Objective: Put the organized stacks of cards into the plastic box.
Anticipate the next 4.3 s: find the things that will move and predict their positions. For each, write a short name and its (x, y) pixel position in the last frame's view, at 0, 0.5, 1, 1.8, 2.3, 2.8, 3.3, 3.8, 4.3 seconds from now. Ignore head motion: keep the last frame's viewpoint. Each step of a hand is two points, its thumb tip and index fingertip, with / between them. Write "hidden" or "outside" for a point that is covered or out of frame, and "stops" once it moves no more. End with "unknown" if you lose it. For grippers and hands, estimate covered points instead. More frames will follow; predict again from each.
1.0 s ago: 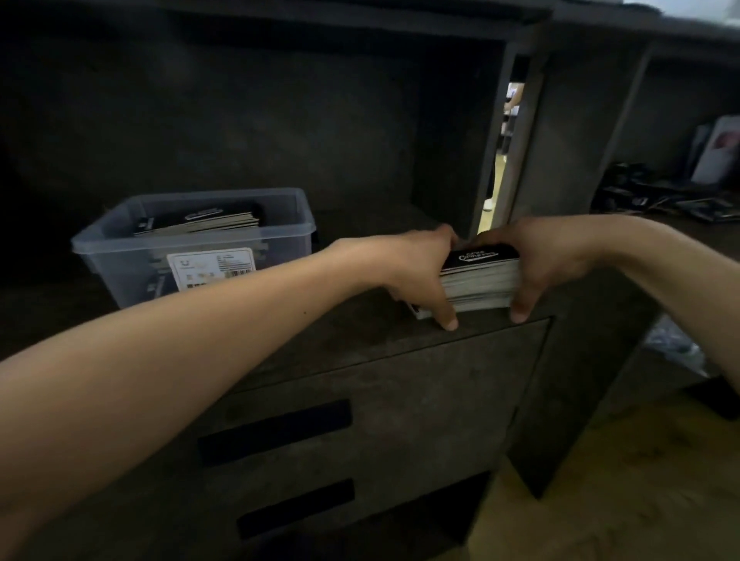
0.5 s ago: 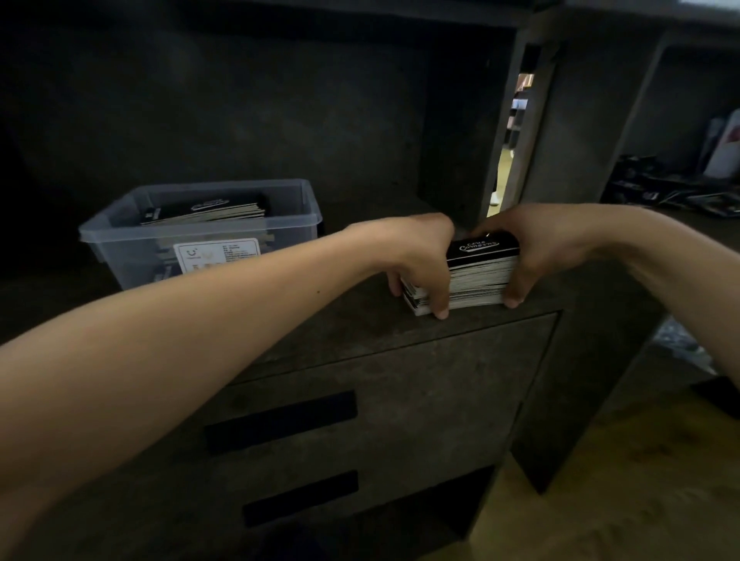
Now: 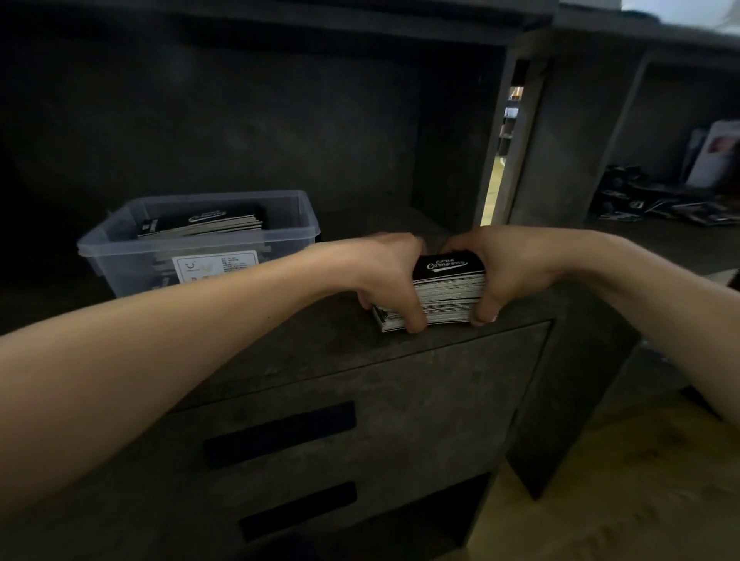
thick stack of black cards: (441, 290) (422, 231) (252, 179) (196, 233) (203, 235) (206, 242) (214, 243) (224, 239) (223, 234)
clear plastic box with white label: (202, 249) (202, 249) (202, 249) (202, 249) (202, 249) (202, 249) (202, 249) (202, 249) (217, 253)
left hand: (422, 328)/(429, 272) (395, 271)/(409, 210) (215, 222)/(241, 166) (159, 251)/(195, 230) (173, 248)/(209, 213) (204, 257)/(213, 223) (220, 260)/(229, 225) (225, 265)/(230, 225) (233, 253)/(223, 229)
right hand: (478, 325)/(438, 274) (458, 269)/(423, 212) (282, 201)/(269, 151) (213, 233)/(226, 233) (226, 213)/(242, 221) (222, 226)/(249, 241) (208, 219)/(234, 249) (223, 202)/(244, 229) (223, 185)/(235, 217)

